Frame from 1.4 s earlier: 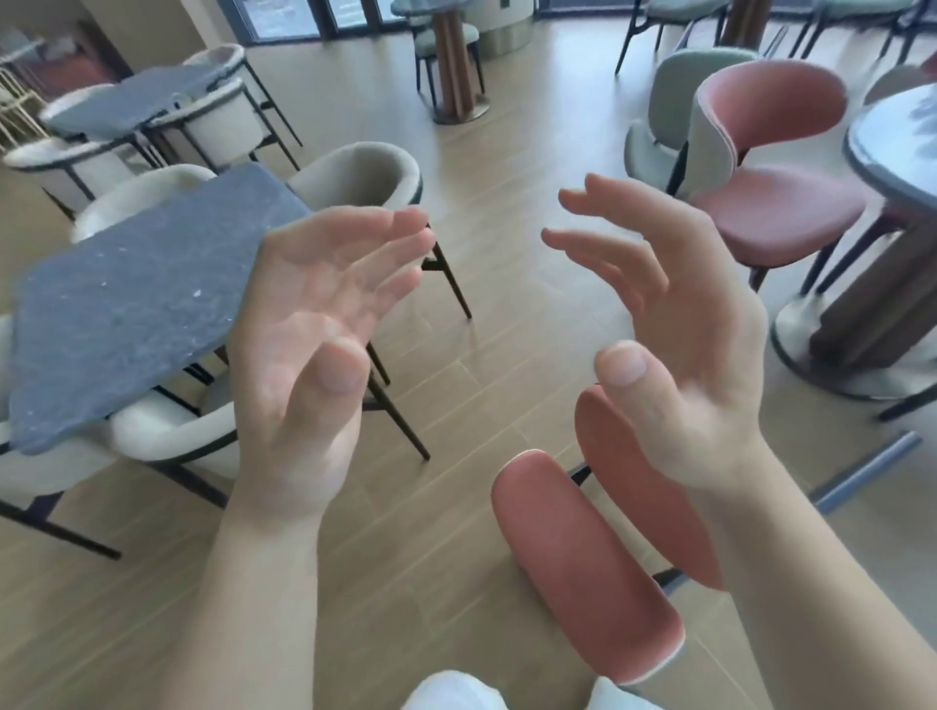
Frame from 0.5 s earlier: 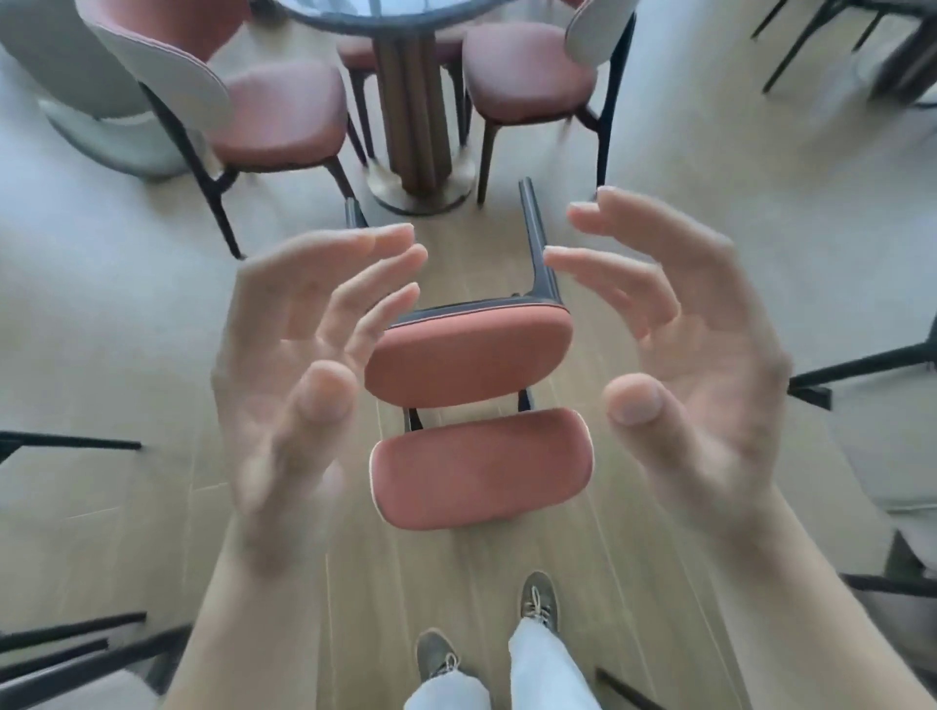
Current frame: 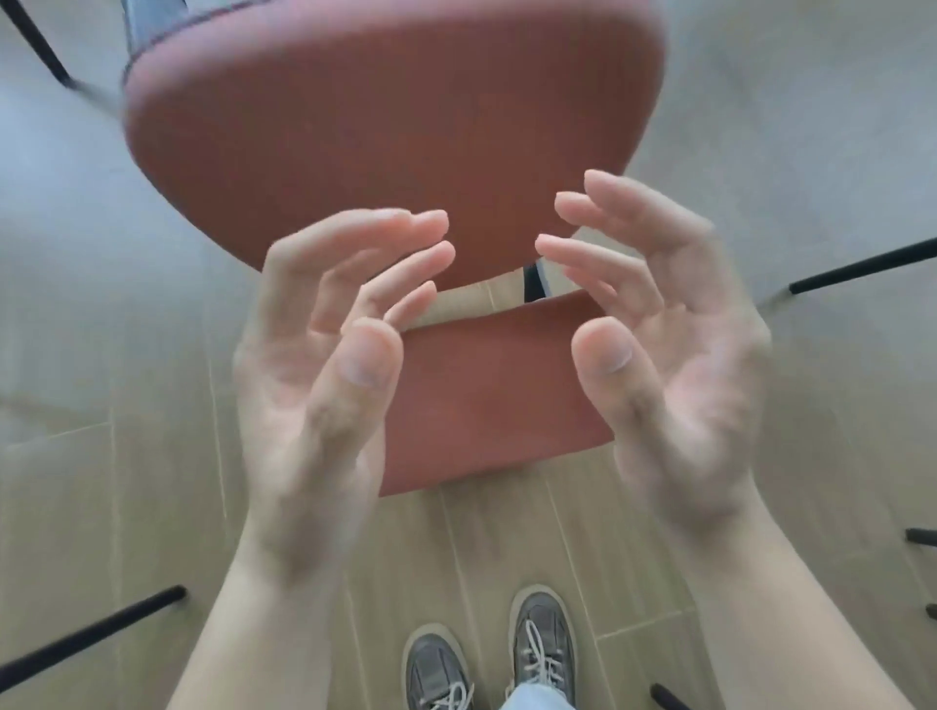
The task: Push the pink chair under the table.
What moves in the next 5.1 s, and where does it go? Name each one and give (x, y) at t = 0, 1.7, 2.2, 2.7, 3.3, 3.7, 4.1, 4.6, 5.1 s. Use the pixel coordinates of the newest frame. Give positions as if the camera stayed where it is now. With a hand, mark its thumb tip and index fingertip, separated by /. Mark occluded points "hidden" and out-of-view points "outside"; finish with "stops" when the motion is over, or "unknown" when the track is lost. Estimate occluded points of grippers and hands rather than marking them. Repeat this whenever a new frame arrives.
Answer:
pink chair with black legs: (439, 190) hidden outside outside outside outside outside outside outside

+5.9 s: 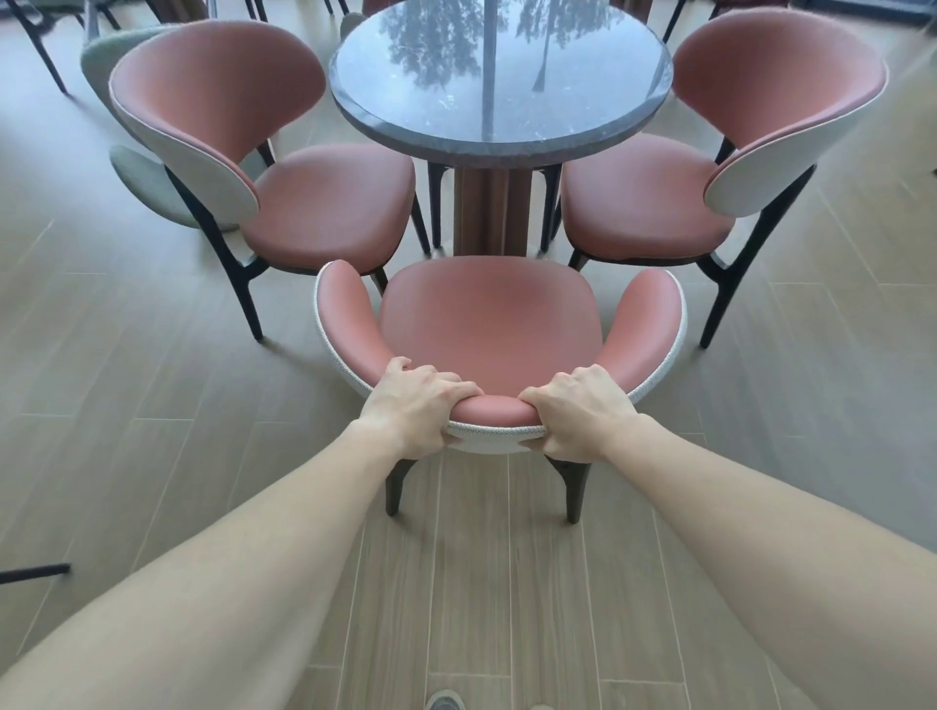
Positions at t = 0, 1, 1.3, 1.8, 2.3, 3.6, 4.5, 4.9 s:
pink chair with black legs: (493, 356) (499, 357) (497, 358) (505, 355) (502, 310) (496, 331) (496, 331) hidden
left hand: (457, 427)/(481, 390) (457, 425)/(457, 410) (454, 428)/(451, 411) (456, 427)/(456, 401) (477, 377)/(478, 338) unknown
right hand: (518, 430)/(530, 405) (518, 438)/(524, 407) (514, 439)/(517, 408) (513, 435)/(521, 406) (523, 377)/(525, 348) unknown

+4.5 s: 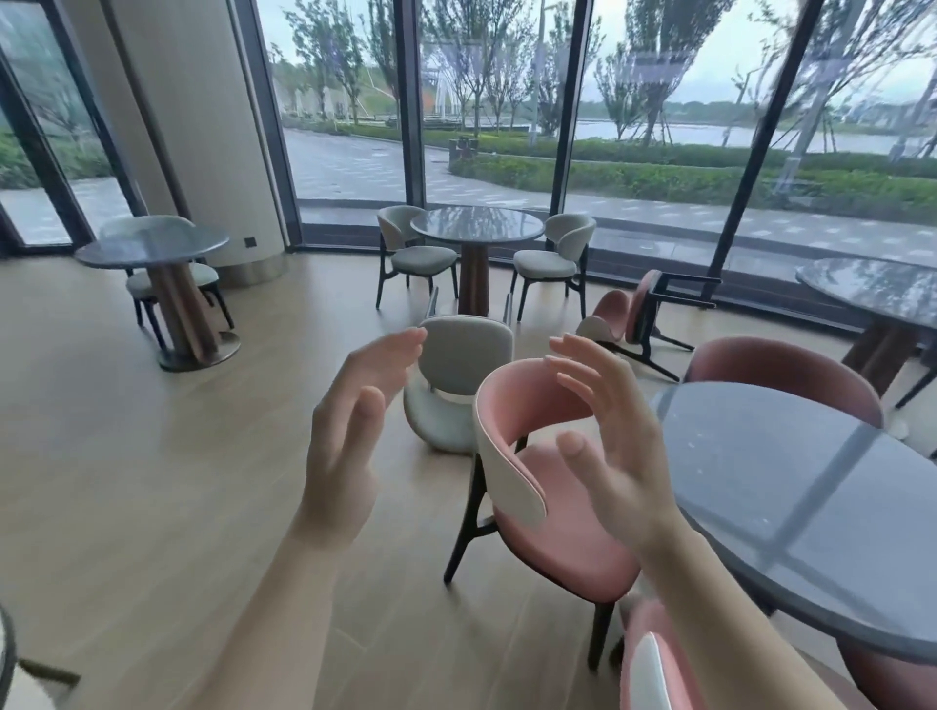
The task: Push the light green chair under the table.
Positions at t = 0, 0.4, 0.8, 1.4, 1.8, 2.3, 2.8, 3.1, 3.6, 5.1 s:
light green fabric chair: (458, 373) (458, 373) (458, 373) (458, 373) (458, 373) (458, 373) (458, 373) (458, 373) (448, 390) (452, 247)
left hand: (371, 366)/(413, 320) (337, 239)/(354, 220) (299, 213)/(311, 203) (360, 182)/(371, 177) (389, 178)/(397, 175) (415, 213)/(424, 213) (445, 346)/(449, 351) (440, 406)/(447, 410) (441, 424)/(436, 435) (442, 283)/(430, 284)
right hand: (561, 406)/(563, 341) (456, 260)/(466, 233) (383, 224)/(398, 210) (411, 198)/(430, 195) (426, 193)/(442, 191) (438, 218)/(453, 221) (464, 358)/(473, 357) (457, 413)/(463, 411) (466, 431)/(475, 436) (477, 283)/(477, 290)

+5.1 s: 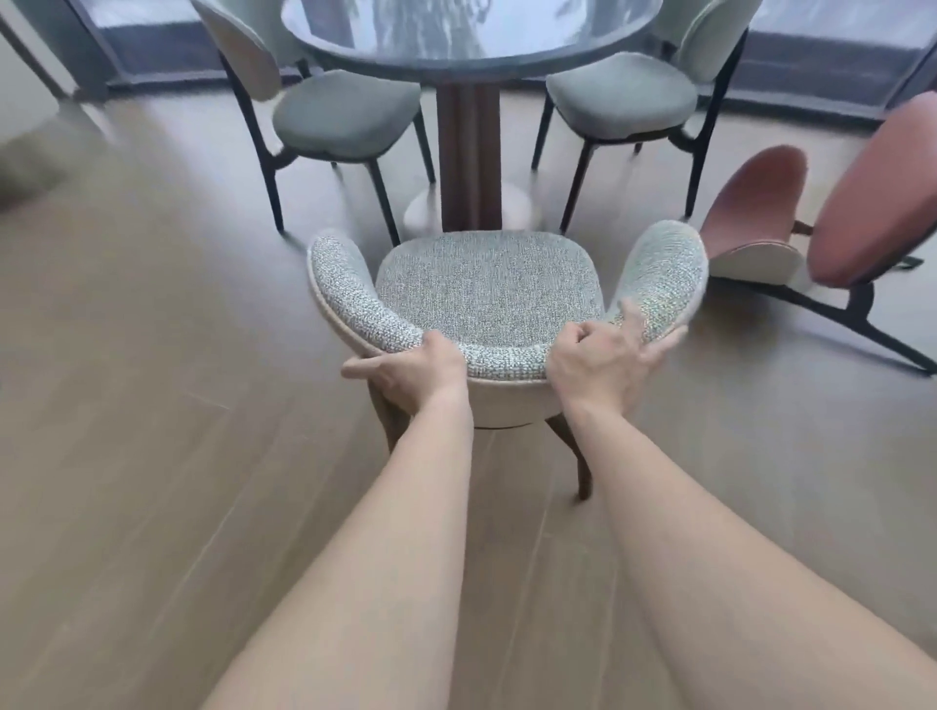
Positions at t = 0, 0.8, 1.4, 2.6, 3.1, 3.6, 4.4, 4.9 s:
light green fabric chair: (495, 319) (498, 306) (495, 251) (502, 167) (498, 171) (495, 180) (462, 203) (513, 207)
left hand: (421, 345)/(371, 354) (489, 388)/(483, 312) (471, 302)/(486, 264) (476, 191)/(487, 162) (485, 191)/(488, 162) (477, 197)/(476, 175) (443, 222)/(446, 191) (506, 227)/(516, 190)
right hand: (579, 332)/(568, 343) (541, 384)/(537, 324) (539, 304)/(534, 266) (524, 188)/(518, 161) (525, 190)/(518, 161) (524, 198)/(514, 165) (489, 217)/(493, 192) (559, 220)/(573, 198)

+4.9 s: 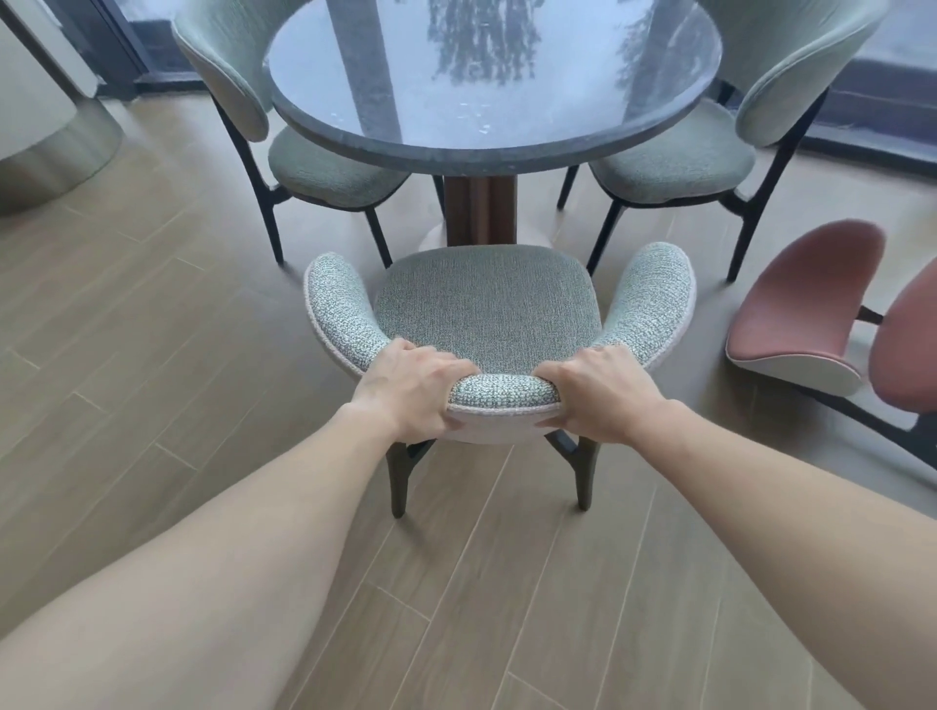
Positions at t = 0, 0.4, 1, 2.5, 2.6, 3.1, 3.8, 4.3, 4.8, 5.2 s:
light green fabric chair: (492, 340) (501, 332) (511, 300) (493, 292) (493, 292) (493, 292) (493, 292) (493, 292) (493, 292) hidden
left hand: (460, 409)/(481, 356) (478, 392)/(493, 344) (503, 349)/(505, 303) (532, 324)/(522, 294) (533, 232)/(527, 230) unknown
right hand: (527, 415)/(551, 383) (539, 398)/(553, 363) (552, 353)/(562, 324) (528, 315)/(545, 280) (606, 243)/(606, 236) unknown

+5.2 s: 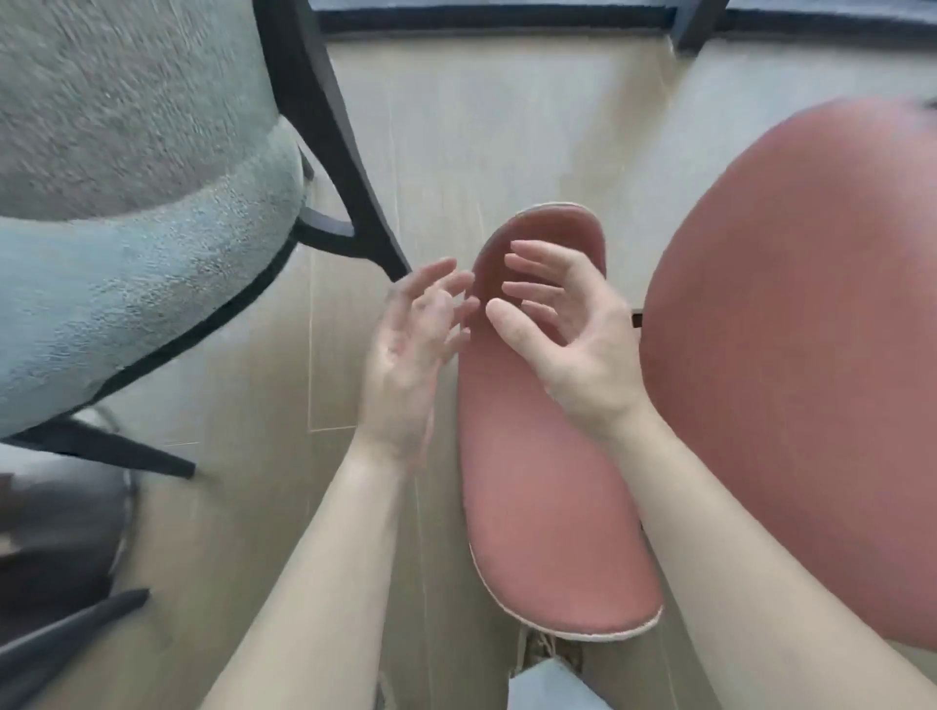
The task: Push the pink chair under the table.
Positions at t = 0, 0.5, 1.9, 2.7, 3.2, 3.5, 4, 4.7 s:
pink chair with black legs: (674, 410) (674, 410) (667, 401) outside outside outside outside outside
left hand: (448, 291)/(455, 265) (489, 374)/(472, 361) (582, 363)/(502, 361) outside outside outside outside outside
right hand: (489, 298)/(516, 240) (523, 380)/(540, 354) (642, 358)/(664, 342) outside outside outside outside outside

